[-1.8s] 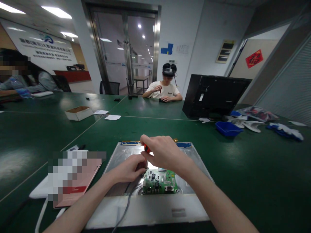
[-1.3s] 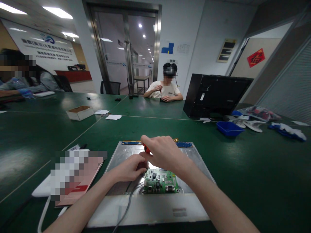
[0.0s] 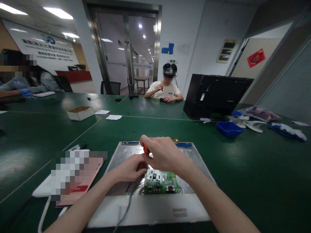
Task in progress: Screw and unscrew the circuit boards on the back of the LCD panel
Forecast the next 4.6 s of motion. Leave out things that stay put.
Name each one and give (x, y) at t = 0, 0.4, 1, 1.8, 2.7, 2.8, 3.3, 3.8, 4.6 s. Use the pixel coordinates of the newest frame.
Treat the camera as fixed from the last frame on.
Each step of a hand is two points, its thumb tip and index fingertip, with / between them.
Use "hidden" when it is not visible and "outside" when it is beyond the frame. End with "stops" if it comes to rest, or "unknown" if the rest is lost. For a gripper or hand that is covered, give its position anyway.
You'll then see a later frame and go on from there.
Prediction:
orange-handled screwdriver: (146, 151) (147, 150) (158, 144) (181, 153) (179, 154) (179, 154) (175, 151) (163, 158) (158, 164)
left hand: (144, 170)/(146, 168) (145, 171)/(147, 167) (143, 165)/(146, 165) (143, 157)/(144, 156) (142, 157)/(143, 158) (142, 160)/(143, 162) (144, 183)/(144, 186) (144, 191)/(147, 193) (143, 190)/(148, 194)
right hand: (146, 153)/(145, 148) (148, 152)/(146, 147) (158, 144)/(160, 138) (183, 153)/(186, 151) (181, 154)/(183, 151) (181, 154)/(182, 151) (175, 151)/(180, 146) (151, 160)/(164, 155) (147, 170)/(154, 163)

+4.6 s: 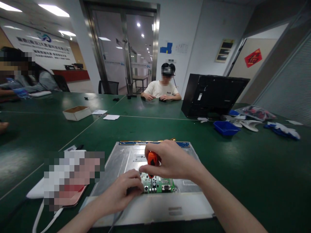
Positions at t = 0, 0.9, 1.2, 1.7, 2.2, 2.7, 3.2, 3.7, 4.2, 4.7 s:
orange-handled screwdriver: (153, 164) (147, 168) (146, 168) (144, 169) (142, 170) (141, 171) stops
left hand: (139, 190)/(144, 194) (139, 190)/(143, 187) (140, 191)/(142, 190) (137, 190)/(142, 188) (137, 191)/(142, 183) (138, 190)/(142, 188) (137, 191)/(141, 190) (137, 191)/(142, 189) (137, 191)/(142, 188) (137, 191)/(142, 186)
right hand: (142, 170)/(149, 163) (136, 178)/(143, 169) (137, 177)/(142, 168) (135, 179)/(140, 171) (136, 176)/(137, 169) (140, 176)/(137, 170) (140, 178)/(139, 171) (141, 178)/(140, 171) (141, 180)/(139, 173) (136, 178)/(140, 170)

